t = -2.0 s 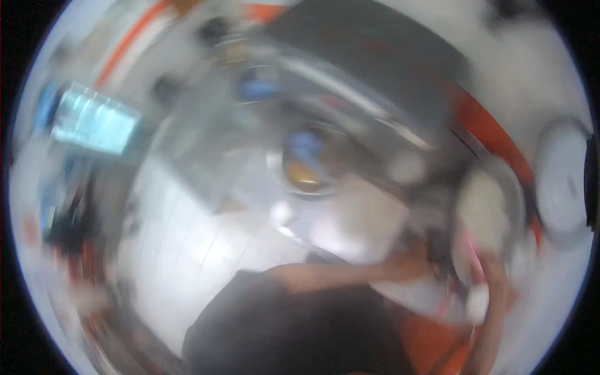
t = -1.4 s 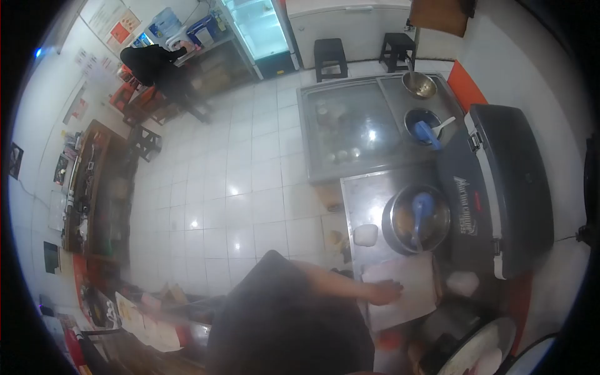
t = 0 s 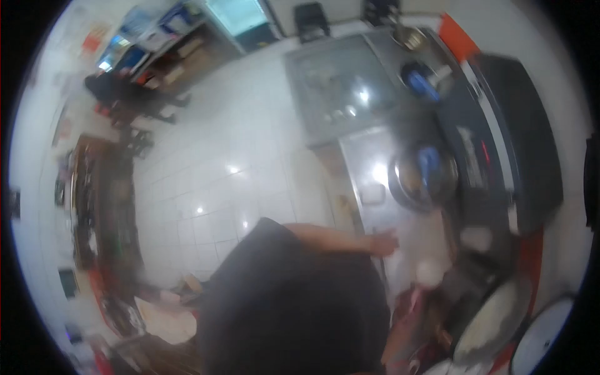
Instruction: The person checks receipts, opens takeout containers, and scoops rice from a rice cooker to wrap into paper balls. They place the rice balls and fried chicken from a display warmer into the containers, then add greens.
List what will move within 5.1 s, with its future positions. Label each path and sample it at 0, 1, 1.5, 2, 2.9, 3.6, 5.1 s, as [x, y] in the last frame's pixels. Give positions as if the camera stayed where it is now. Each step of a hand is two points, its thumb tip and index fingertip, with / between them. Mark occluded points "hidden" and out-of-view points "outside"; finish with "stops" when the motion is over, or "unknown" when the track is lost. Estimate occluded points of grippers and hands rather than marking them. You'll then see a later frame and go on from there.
pink rice scoop: [424, 279] [435, 267] hidden hidden [449, 362] [499, 342] [499, 342]
paper-wrapped rice ball: [417, 255] [418, 252] [422, 249] [429, 252] [422, 253] [420, 253] [426, 254]
left hand: [385, 253]/[384, 251] [388, 253]/[388, 252] [396, 246]/[394, 244] [415, 247]/[414, 247] [418, 244]/[419, 241] [423, 241]/[426, 235] [429, 245]/[437, 243]
right hand: [423, 291]/[414, 280] [424, 287]/[437, 282] unknown

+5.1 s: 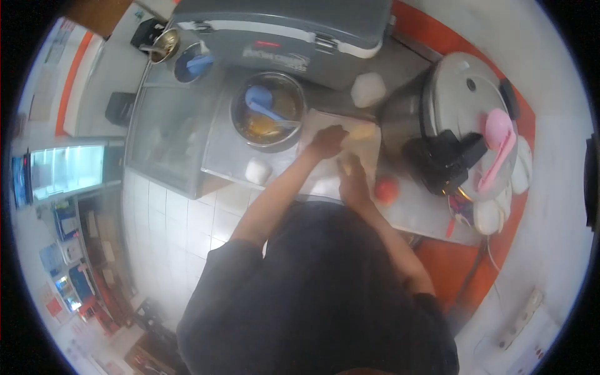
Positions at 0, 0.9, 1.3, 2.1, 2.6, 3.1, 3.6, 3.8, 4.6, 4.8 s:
paper-wrapped rice ball: [345, 155] [330, 158] [336, 156] [345, 167] [347, 172] [289, 233] [230, 178] [204, 172] [273, 294] [262, 353]
small round red object: [386, 190] [386, 190] [386, 190] [386, 190] [386, 190] [386, 190] [388, 193] [367, 172] [341, 154] [341, 154]
left hand: [338, 146]/[343, 137] [328, 175]/[326, 172] [327, 144]/[324, 143] [326, 156]/[330, 147] [332, 171]/[335, 164] [299, 244]/[306, 207] [225, 176]/[226, 162] [202, 172]/[201, 160] [250, 158]/[253, 146] [263, 162]/[261, 149]
right hand: [346, 179]/[339, 159] [360, 176]/[353, 161] [356, 150]/[355, 136] [359, 153]/[357, 146] [356, 182]/[342, 158] [304, 237]/[287, 217] [377, 194]/[391, 183] [349, 172]/[372, 162] [261, 294]/[279, 287] [262, 352]/[270, 350]

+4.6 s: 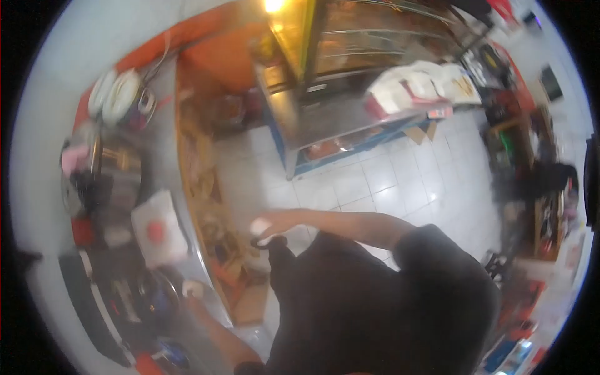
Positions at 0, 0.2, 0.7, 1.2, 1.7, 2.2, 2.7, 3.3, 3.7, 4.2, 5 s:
paper-wrapped rice ball: [261, 228] [394, 174] [389, 95] [382, 98] stops
left hand: [191, 292]/[188, 293] [182, 283]/[179, 287] [368, 124]/[359, 118] [366, 125]/[360, 125] [426, 126]/[418, 124] [445, 108]/[437, 103] [464, 93]/[458, 87] [484, 62]/[486, 60] [500, 67]/[502, 62] [501, 68]/[502, 64] [498, 77]/[497, 74]
right hand: [263, 241]/[253, 225] [387, 177]/[385, 166] [386, 100]/[391, 85] [471, 83]/[467, 80] [439, 46]/[437, 45] [443, 47]/[441, 44] [456, 51]/[454, 48] [485, 69]/[482, 65] [500, 57]/[495, 52] [501, 58]/[489, 52] [501, 55]/[488, 44]

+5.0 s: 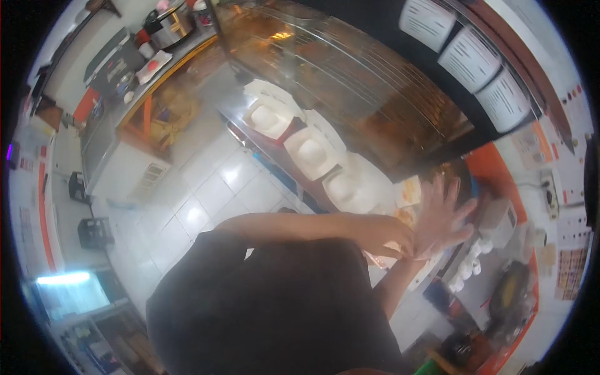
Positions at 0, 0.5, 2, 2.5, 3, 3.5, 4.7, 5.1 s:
sliding glass warmer door: [286, 52] [275, 50] [275, 40] [275, 40] [324, 66] [300, 48] hidden hidden
fried chicken piece: hidden hidden hidden [231, 56] [402, 215] [443, 183] [441, 185] [444, 178]
left hand: [402, 249]/[407, 244] [258, 37]/[241, 40] [198, 145]/[203, 141] [208, 149]/[213, 143] [340, 112]/[317, 80] [315, 67]/[285, 51] [323, 191]/[323, 197] [306, 213]/[306, 206]
right hand: [474, 235]/[473, 194] [415, 217]/[404, 202] [257, 34]/[269, 28] [229, 66]/[234, 47] [397, 212]/[409, 204] [438, 183]/[445, 184] [443, 181]/[448, 175] [437, 184]/[439, 182]

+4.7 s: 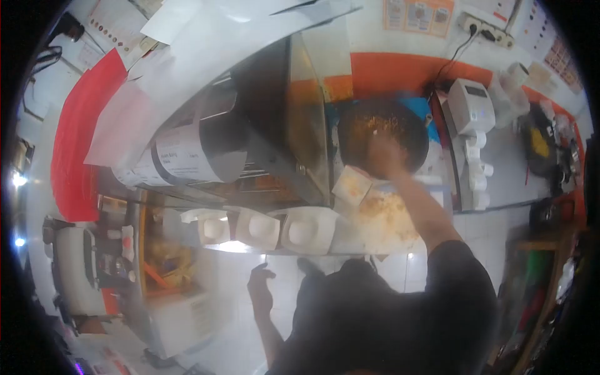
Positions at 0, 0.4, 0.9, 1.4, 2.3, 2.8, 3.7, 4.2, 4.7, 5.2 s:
fried chicken piece: [377, 148] [379, 135] [378, 153] [371, 152] hidden hidden hidden [340, 241] [328, 236] [319, 233]
left hand: [261, 272]/[270, 272] [275, 286]/[275, 278] [283, 292]/[281, 282] [284, 300]/[279, 292] [306, 303]/[295, 298] [314, 317]/[306, 316] [300, 317]/[297, 314] [281, 332]/[280, 327] [259, 320]/[260, 317] [271, 327]/[272, 324]
right hand: [375, 143]/[375, 134] [377, 147]/[377, 143] [385, 146]/[386, 143] [370, 142]/[368, 133] [302, 214]/[293, 201] [278, 235]/[265, 224] [381, 164]/[378, 146] [328, 239]/[326, 230] [270, 229]/[272, 219] [222, 157]/[228, 142]

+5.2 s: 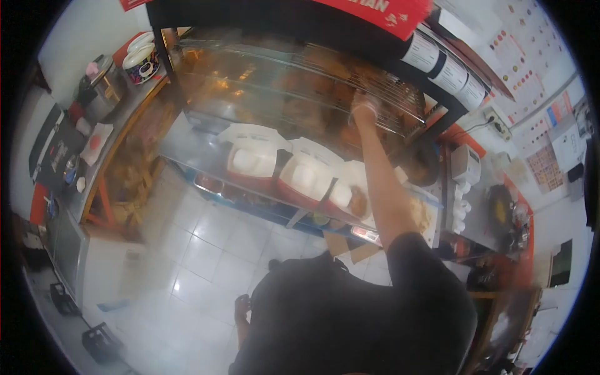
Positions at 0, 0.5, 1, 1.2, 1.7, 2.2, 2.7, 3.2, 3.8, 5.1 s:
fried chicken piece: hidden [360, 133] [315, 181] [314, 180] [314, 181] [313, 181] [312, 183] [312, 183] hidden hidden
fried chicken piece: hidden hidden hidden hidden hidden hidden hidden [364, 121] [259, 158] [319, 162]
left hand: [250, 298]/[250, 296] [249, 301]/[248, 297] [241, 292]/[241, 290] [246, 300]/[245, 297] [247, 293]/[247, 291] [247, 295]/[246, 292] [251, 301]/[248, 296] [249, 304]/[247, 301] [239, 298]/[240, 298] [404, 186]/[413, 159]
right hand: [355, 95]/[362, 90] [367, 147]/[369, 140] [317, 199]/[318, 196] [314, 189]/[316, 187] [318, 194]/[322, 191] [315, 184]/[315, 181] [360, 92]/[369, 88] [382, 94]/[379, 91] [268, 163]/[267, 156] [438, 156]/[443, 153]

